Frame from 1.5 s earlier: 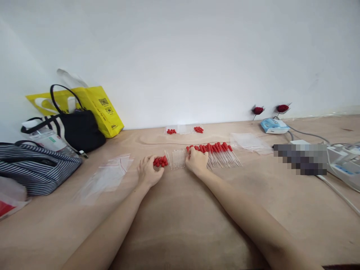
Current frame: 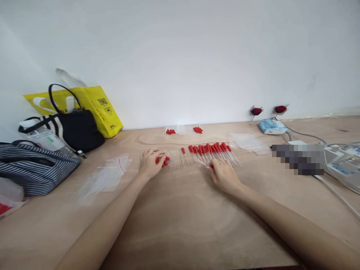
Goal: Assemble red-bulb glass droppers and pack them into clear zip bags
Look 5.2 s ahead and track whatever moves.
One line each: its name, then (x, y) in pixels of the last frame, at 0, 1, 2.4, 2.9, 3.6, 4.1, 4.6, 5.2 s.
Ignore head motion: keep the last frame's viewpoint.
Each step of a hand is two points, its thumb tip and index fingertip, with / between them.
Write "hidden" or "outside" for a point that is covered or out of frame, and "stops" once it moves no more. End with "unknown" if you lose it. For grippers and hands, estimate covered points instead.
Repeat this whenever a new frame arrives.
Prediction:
red rubber bulb: (167, 158) (185, 176) (186, 178) (189, 184) (187, 179) (187, 155) (187, 150) (187, 150)
clear glass dropper tube: (202, 164) (208, 172) (198, 179) (200, 184) (198, 180) (196, 164) (189, 156) hidden
left hand: (165, 156)/(165, 155) (184, 179)/(187, 174) (190, 178)/(192, 179) (193, 185)/(194, 188) (190, 182)/(189, 180) (174, 169)/(169, 155) (155, 166)/(158, 159) (163, 159)/(162, 158)
right hand: (208, 167)/(210, 170) (215, 174)/(210, 175) (203, 185)/(198, 184) (205, 185)/(201, 186) (204, 182)/(200, 181) (198, 168)/(195, 165) (189, 157)/(189, 158) (183, 158)/(185, 160)

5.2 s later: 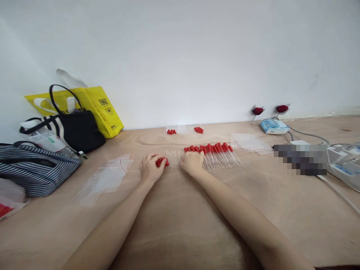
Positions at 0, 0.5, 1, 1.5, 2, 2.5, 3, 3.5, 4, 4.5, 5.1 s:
red rubber bulb: (166, 161) (184, 173) (190, 183) (190, 175) (188, 177) (191, 186) (192, 187) (191, 186) (191, 185) (190, 161) (192, 149)
clear glass dropper tube: hidden (195, 154) (207, 171) (203, 174) (200, 179) (203, 185) (202, 187) (201, 186) (202, 185) (198, 169) (193, 156)
left hand: (164, 160)/(163, 159) (181, 173)/(183, 172) (193, 185)/(194, 180) (191, 176)/(194, 175) (193, 177)/(194, 179) (195, 187)/(196, 190) (195, 188)/(197, 190) (196, 187)/(197, 189) (196, 186)/(197, 188) (178, 168)/(175, 158) (161, 167)/(161, 160)
right hand: (185, 159)/(187, 160) (201, 157)/(201, 158) (217, 175)/(211, 175) (210, 180)/(208, 182) (206, 186)/(202, 185) (210, 184)/(206, 186) (207, 186)/(205, 190) (206, 185)/(205, 190) (205, 184)/(205, 191) (199, 172)/(198, 176) (192, 156)/(192, 156)

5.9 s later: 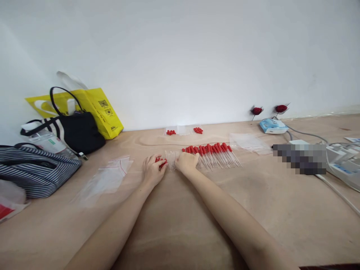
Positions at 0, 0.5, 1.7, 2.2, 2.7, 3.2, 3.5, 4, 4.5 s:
red rubber bulb: (164, 163) (180, 171) (188, 176) (191, 182) (190, 186) (189, 183) (189, 182) (188, 181) (195, 150)
clear glass dropper tube: hidden (189, 151) (199, 179) (200, 184) (199, 186) (199, 183) (199, 182) (199, 182) (201, 157)
left hand: (167, 163)/(166, 161) (176, 171)/(180, 170) (190, 177)/(191, 177) (192, 184)/(193, 185) (193, 187)/(194, 188) (192, 186)/(193, 184) (192, 185)/(194, 183) (193, 183)/(192, 184) (172, 168)/(168, 158)
right hand: (178, 158)/(181, 161) (193, 157)/(194, 158) (204, 184)/(204, 188) (206, 184)/(205, 189) (203, 185)/(204, 191) (202, 182)/(204, 188) (203, 182)/(204, 188) (202, 185)/(201, 187) (201, 159)/(200, 155)

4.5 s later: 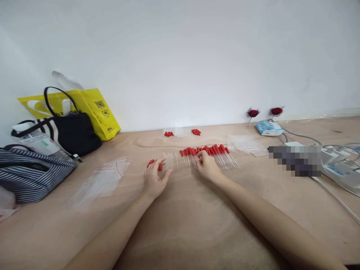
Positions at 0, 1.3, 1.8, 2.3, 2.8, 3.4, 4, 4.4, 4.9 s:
red rubber bulb: (160, 167) (160, 166) (169, 172) (182, 182) (184, 178) (184, 185) (185, 185) (187, 190) (187, 191)
clear glass dropper tube: hidden hidden (206, 168) (202, 178) (197, 178) (195, 184) (196, 184) (198, 189) (197, 190)
left hand: (169, 170)/(165, 160) (162, 169)/(158, 170) (167, 173)/(166, 175) (184, 182)/(185, 180) (185, 180)/(186, 179) (188, 184)/(189, 185) (189, 186)/(191, 187) (192, 191)/(193, 193) (192, 191)/(193, 193)
right hand: (199, 161)/(197, 157) (177, 163)/(179, 164) (212, 172)/(209, 175) (209, 181)/(205, 182) (203, 183)/(200, 183) (201, 187)/(197, 187) (201, 186)/(198, 188) (201, 188)/(198, 192) (199, 188)/(198, 193)

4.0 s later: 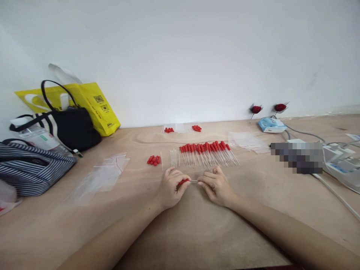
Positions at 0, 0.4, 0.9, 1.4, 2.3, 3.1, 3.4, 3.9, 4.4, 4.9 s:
red rubber bulb: (184, 181) (187, 186) (186, 186) (189, 164) (189, 149) hidden hidden hidden hidden hidden
clear glass dropper tube: (195, 181) (197, 186) (197, 186) (198, 171) (192, 156) hidden hidden hidden hidden hidden
red rubber bulb: hidden hidden hidden hidden hidden (150, 159) (172, 163) (189, 181) (187, 175) (185, 178)
clear glass dropper tube: hidden hidden hidden hidden hidden hidden (202, 160) (205, 171) (199, 174) (196, 179)
left hand: (188, 182)/(191, 183) (191, 187)/(192, 189) (191, 187)/(193, 189) (181, 174)/(179, 161) (156, 166)/(155, 159) (153, 158)/(153, 159) (169, 165)/(169, 165) (190, 186)/(192, 178) (188, 176)/(190, 175) (189, 178)/(190, 180)
right hand: (201, 183)/(198, 185) (200, 185)/(198, 188) (198, 184)/(198, 189) (201, 173)/(198, 175) (190, 154)/(191, 156) (185, 155)/(184, 155) (207, 164)/(204, 165) (214, 175)/(208, 174) (207, 179)/(199, 175) (203, 184)/(195, 180)

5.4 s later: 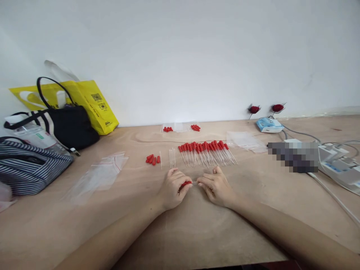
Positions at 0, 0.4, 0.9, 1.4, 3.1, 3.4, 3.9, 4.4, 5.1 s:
red rubber bulb: (186, 184) (186, 183) (199, 149) (199, 146) hidden hidden hidden hidden hidden
clear glass dropper tube: (196, 182) (196, 182) (205, 155) (202, 153) hidden hidden hidden hidden hidden
red rubber bulb: hidden hidden hidden hidden (156, 153) (175, 164) (183, 176) (182, 172) (180, 176)
left hand: (190, 184)/(191, 186) (191, 183)/(192, 185) (174, 169)/(173, 159) (159, 165)/(154, 158) (156, 154)/(155, 153) (171, 167)/(174, 164) (186, 178)/(187, 175) (183, 174)/(185, 173) (184, 177)/(186, 177)
right hand: (201, 183)/(197, 185) (200, 182)/(196, 185) (206, 159)/(202, 156) (202, 152)/(201, 151) unknown

